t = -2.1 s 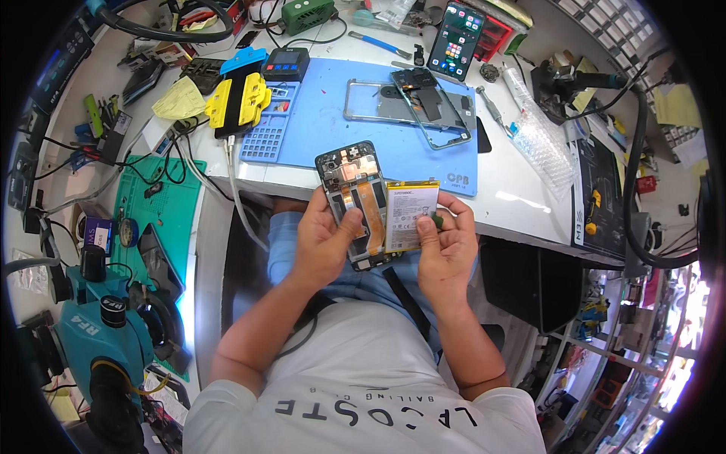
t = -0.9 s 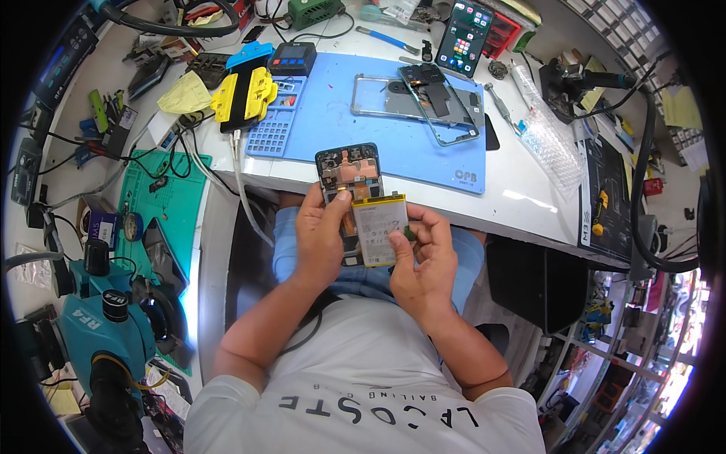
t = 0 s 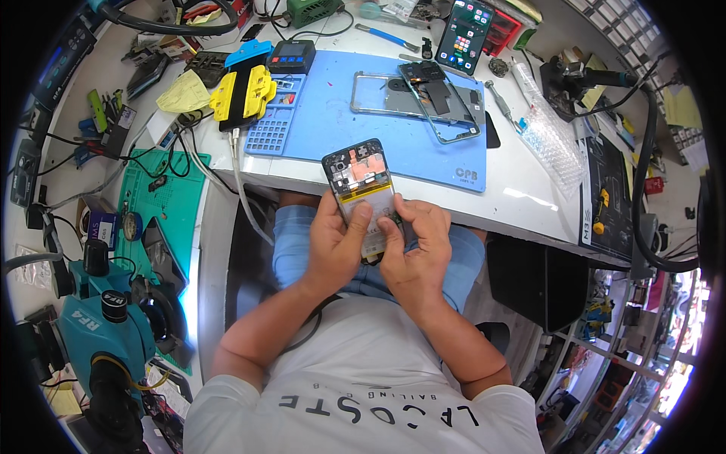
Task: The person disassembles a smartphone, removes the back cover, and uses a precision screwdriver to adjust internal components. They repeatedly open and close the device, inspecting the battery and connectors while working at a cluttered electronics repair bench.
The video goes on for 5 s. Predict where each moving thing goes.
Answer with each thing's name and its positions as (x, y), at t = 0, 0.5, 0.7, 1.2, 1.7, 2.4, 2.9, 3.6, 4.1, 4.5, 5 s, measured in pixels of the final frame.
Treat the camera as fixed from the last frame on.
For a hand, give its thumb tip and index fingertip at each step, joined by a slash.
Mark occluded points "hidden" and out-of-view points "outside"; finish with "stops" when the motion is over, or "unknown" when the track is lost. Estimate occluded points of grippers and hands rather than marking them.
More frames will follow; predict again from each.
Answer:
opened Oppo smartphone: (364, 199) (362, 202) (362, 206) (364, 217) (370, 225) (372, 228) (377, 229) (361, 216) (362, 208) (368, 209) (372, 210)
silver phone battery with yellow edges: (371, 217) (367, 218) (367, 222) (366, 233) (371, 243) (373, 248) (377, 248) hidden hidden hidden hidden
left hand: (365, 207)/(365, 185) (365, 202)/(363, 182) (369, 212)/(364, 182) (355, 202)/(369, 185) (364, 217)/(371, 201) (364, 222)/(369, 206) (371, 226)/(375, 209) (352, 225)/(357, 175) (375, 247)/(351, 171) (380, 247)/(354, 172) (382, 249)/(358, 175)
right hand: (388, 223)/(398, 199) (379, 242)/(394, 200) (386, 229)/(403, 192) (385, 222)/(389, 203) (390, 216)/(396, 223) (385, 218)/(396, 222) (393, 218)/(395, 221) (375, 229)/(368, 218) (381, 230)/(378, 221) (383, 232)/(382, 224) (387, 232)/(387, 225)

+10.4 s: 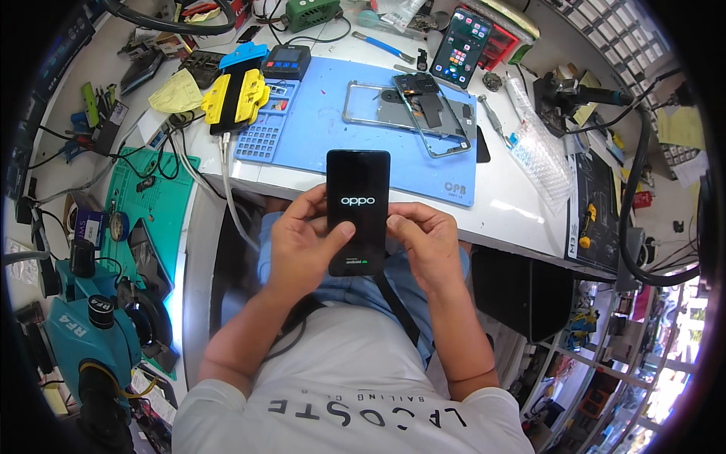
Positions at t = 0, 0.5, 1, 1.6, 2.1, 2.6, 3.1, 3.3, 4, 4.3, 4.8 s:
opened Oppo smartphone: (357, 212) (320, 208) (334, 220) (338, 205) (350, 210) (355, 211) (360, 214) (360, 214) (376, 226) (381, 233) (385, 238)
silver phone battery with yellow edges: hidden hidden (336, 233) (349, 229) (357, 225) (364, 220) (366, 219) (367, 220) (380, 239) (379, 250) (381, 258)
teal phone midframe with black plate: (431, 115) (431, 115) (445, 101) (339, 207) (310, 244) (305, 251) (317, 252) (316, 252) (329, 265) (327, 267) (334, 270)
left hand: (351, 229)/(337, 184) (286, 204)/(303, 175) (290, 187)/(346, 186) (315, 201)/(329, 185) (336, 213)/(346, 199) (337, 215)/(355, 199) (340, 245)/(348, 217) (340, 240)/(350, 216) (359, 243)/(370, 214) (365, 245)/(380, 224) (368, 248)/(389, 226)
right hand: (393, 219)/(383, 208) (432, 150)/(456, 126) (435, 137)/(473, 108) (348, 266)/(384, 211) (322, 309)/(333, 275) (360, 242)/(357, 221) (352, 238)/(360, 229) (358, 232)/(365, 223) (363, 227)/(392, 192) (364, 233)/(410, 182) (368, 237)/(394, 191)

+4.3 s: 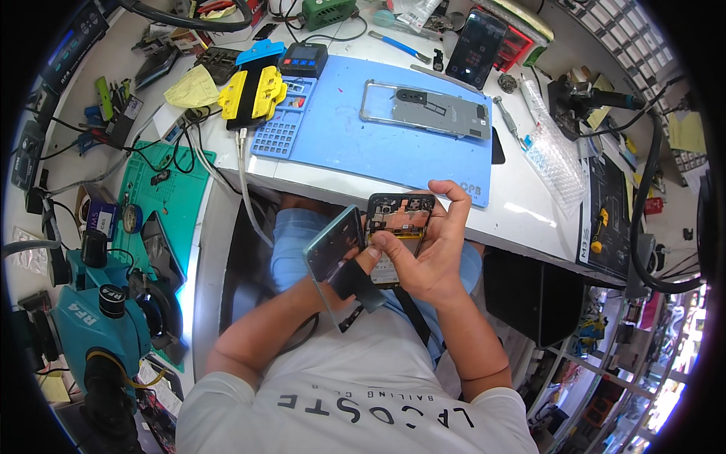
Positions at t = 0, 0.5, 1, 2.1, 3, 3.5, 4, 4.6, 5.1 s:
opened Oppo smartphone: (396, 236) (400, 241) (397, 240) (398, 241) (339, 192) (338, 199) (334, 202) (373, 245) (399, 261)
silver phone battery with yellow edges: (394, 253) (395, 261) (393, 267) (392, 264) (349, 207) (346, 215) (341, 219) (373, 259) (388, 223)
teal phone midframe with black plate: (341, 268) (348, 271) (349, 270) (346, 273) (329, 225) (336, 198) (333, 201) (376, 244) (403, 256)
left hand: (379, 248)/(395, 227) (383, 251)/(404, 229) (381, 248)/(398, 225) (385, 250)/(403, 226) (318, 209)/(321, 192) (292, 190)/(320, 178) (292, 188)/(324, 182) (353, 231)/(358, 238) (382, 253)/(381, 252)
right hand: (379, 235)/(426, 185) (383, 240)/(410, 194) (380, 239)/(401, 199) (384, 240)/(404, 196) (352, 284)/(368, 269) (386, 233)/(390, 222) (375, 248)/(377, 237) (405, 229)/(404, 214) (393, 241)/(398, 242)

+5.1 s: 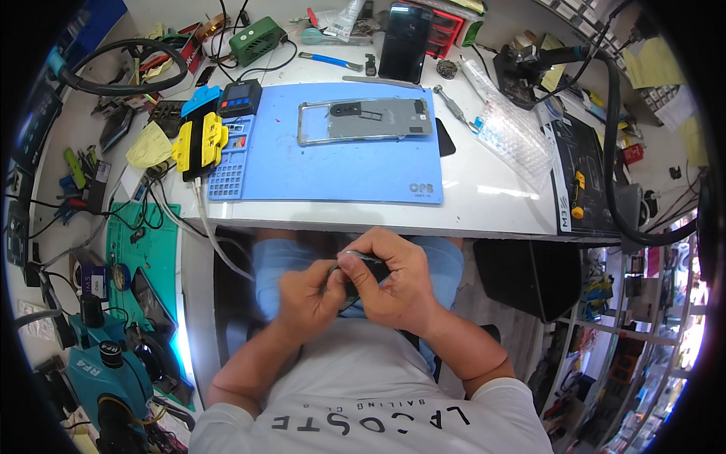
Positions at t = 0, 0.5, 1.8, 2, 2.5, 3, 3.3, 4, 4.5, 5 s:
opened Oppo smartphone: (358, 276) (361, 193) (446, 179) (453, 177) (448, 171) (441, 170) (434, 166) (323, 201) (289, 205) (289, 227)
silver phone battery with yellow edges: (337, 243) (342, 202) hidden hidden hidden hidden hidden hidden hidden hidden
teal phone midframe with black plate: (358, 271) (361, 191) (449, 178) (455, 177) (450, 172) (441, 170) (418, 180) (337, 192) hidden hidden
left hand: (342, 271)/(343, 269) (314, 226)/(315, 204) (433, 175)/(442, 163) (441, 178)/(449, 168) (427, 174)/(437, 164) (403, 172)/(417, 159) (373, 152)/(401, 140) (327, 196)/(308, 141) (259, 200)/(300, 173) (279, 221)/(316, 197)
right hand: (344, 260)/(351, 259) (434, 165)/(413, 169) (461, 177)/(463, 168) (466, 175)/(472, 173) (459, 173)/(478, 171) (468, 172)/(483, 171) (438, 210)/(464, 214) (365, 233)/(370, 215) (370, 171)/(371, 165) (386, 122)/(387, 115)

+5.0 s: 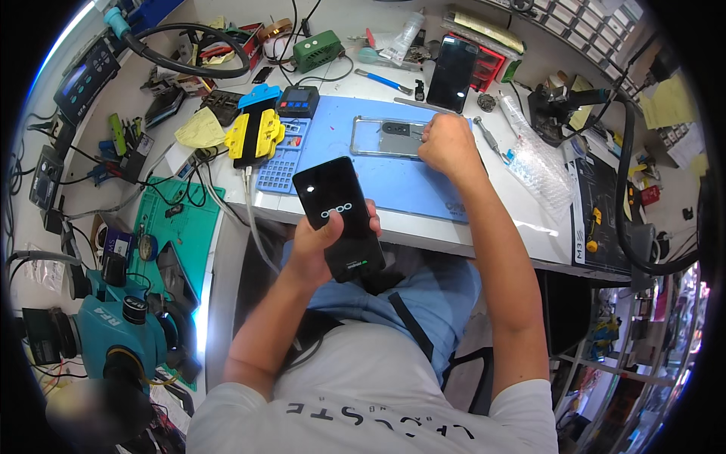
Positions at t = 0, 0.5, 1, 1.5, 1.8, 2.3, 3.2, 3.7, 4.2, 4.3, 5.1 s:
opened Oppo smartphone: (339, 220) (363, 233) (396, 248) (390, 254) (380, 248) (334, 97) (367, 109) (372, 113) stops
silver precision screwdriver: (488, 137) (488, 137) (488, 137) (488, 137) (488, 137) (470, 128) (435, 111) (443, 109) stops
left hand: (334, 212)/(365, 199) (385, 241)/(388, 221) (418, 274)/(402, 230) (412, 276)/(407, 249) (400, 249)/(396, 229) (321, 64)/(363, 69) (368, 96)/(356, 84) (381, 113)/(350, 86) (382, 114)/(353, 90) (381, 114)/(353, 89) (385, 115)/(340, 71)
right hand: (428, 144)/(429, 138) (445, 133)/(438, 125) (407, 209)/(393, 209) (398, 243)/(390, 228) (410, 195)/(415, 185) (458, 124)/(462, 117) (426, 116)/(448, 92) (432, 112)/(456, 91) (432, 114)/(456, 91) (432, 114)/(455, 92) (434, 105)/(460, 95)

